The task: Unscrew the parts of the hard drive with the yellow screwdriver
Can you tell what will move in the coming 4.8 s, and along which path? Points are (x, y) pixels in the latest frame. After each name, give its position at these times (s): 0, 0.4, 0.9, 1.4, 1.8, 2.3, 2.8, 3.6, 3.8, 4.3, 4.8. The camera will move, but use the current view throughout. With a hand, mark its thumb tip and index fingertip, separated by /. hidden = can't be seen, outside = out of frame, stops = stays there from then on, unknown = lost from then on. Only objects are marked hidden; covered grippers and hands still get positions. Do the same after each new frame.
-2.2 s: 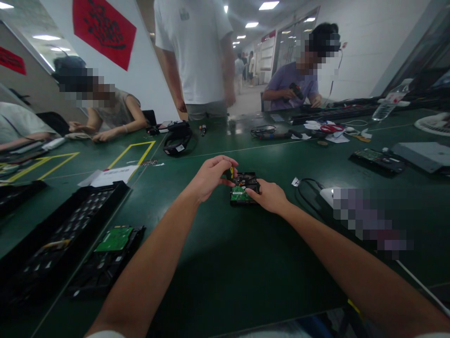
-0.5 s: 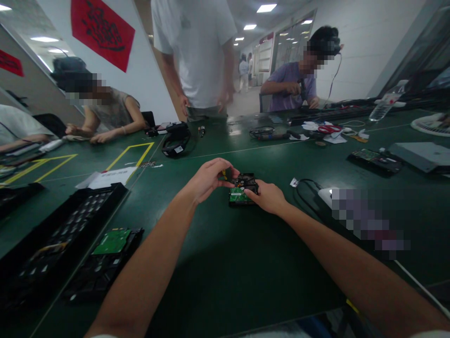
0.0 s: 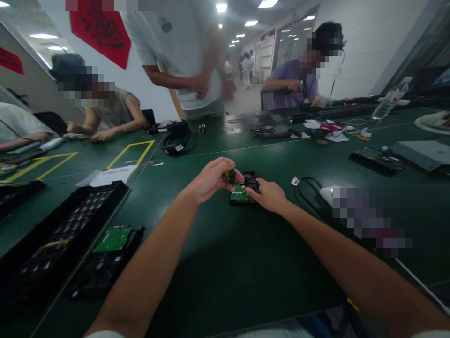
left hand: (235, 165)/(235, 166) (228, 162)/(233, 167) (233, 163)/(233, 165) (233, 163)/(238, 166) (232, 162)/(233, 165) (229, 162)/(234, 165) (230, 164)/(234, 169) (234, 166)/(237, 171) (235, 165)/(239, 168) (232, 164)/(233, 169) (244, 174)/(243, 174)

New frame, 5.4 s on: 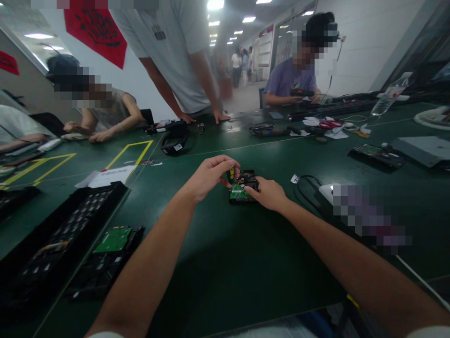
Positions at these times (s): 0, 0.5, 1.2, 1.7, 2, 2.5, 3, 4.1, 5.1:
left hand: (236, 163)/(239, 168) (229, 161)/(233, 168) (231, 163)/(235, 168) (237, 166)/(238, 168) (232, 164)/(234, 169) (235, 166)/(238, 169) (231, 162)/(235, 167) (227, 160)/(229, 164) (232, 164)/(238, 168)

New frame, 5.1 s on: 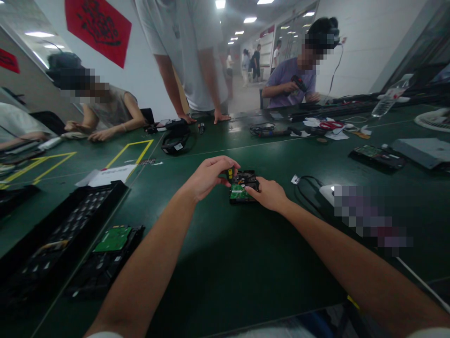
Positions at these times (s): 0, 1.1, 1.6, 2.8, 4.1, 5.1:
yellow and black screwdriver: (230, 174) (226, 168) (219, 166) (230, 162) (232, 165) (235, 165)
left hand: (233, 164)/(239, 168) (230, 157)/(233, 160) (228, 159)/(234, 153) (232, 165)/(236, 156) (239, 170)/(240, 160) (240, 173)/(242, 156)

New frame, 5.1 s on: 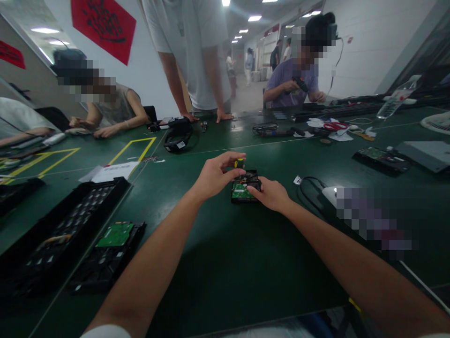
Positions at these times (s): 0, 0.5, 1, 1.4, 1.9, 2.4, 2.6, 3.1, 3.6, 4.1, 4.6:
yellow and black screwdriver: (238, 164) (237, 163) (233, 161) (235, 163) (231, 162) (230, 163) (230, 163) (227, 160) (235, 163) (233, 163) (232, 163)
left hand: (243, 172)/(245, 155) (237, 166)/(243, 155) (242, 168)/(239, 155) (239, 167)/(246, 154) (240, 165)/(241, 157) (240, 166)/(245, 156) (244, 168)/(243, 159) (238, 162)/(235, 154) (237, 164)/(244, 152) (241, 167)/(245, 159) (242, 168)/(245, 160)

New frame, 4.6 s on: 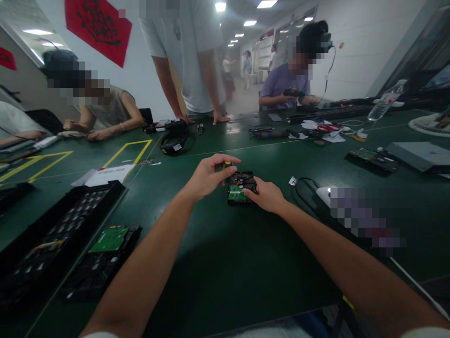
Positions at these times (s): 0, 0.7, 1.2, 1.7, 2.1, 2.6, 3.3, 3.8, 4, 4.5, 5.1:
yellow and black screwdriver: (227, 165) (224, 164) (225, 164) (228, 167) (227, 167) (226, 171) (226, 171) (222, 172) (224, 171) (220, 172) (218, 170)
left hand: (237, 170)/(240, 162) (234, 166)/(239, 159) (234, 163)/(235, 163) (234, 163)/(240, 161) (233, 162)/(233, 163) (227, 161)/(232, 161) (230, 160)/(234, 165) (226, 161)/(231, 167) (227, 160)/(231, 164) (223, 161)/(229, 167) (220, 160)/(227, 167)

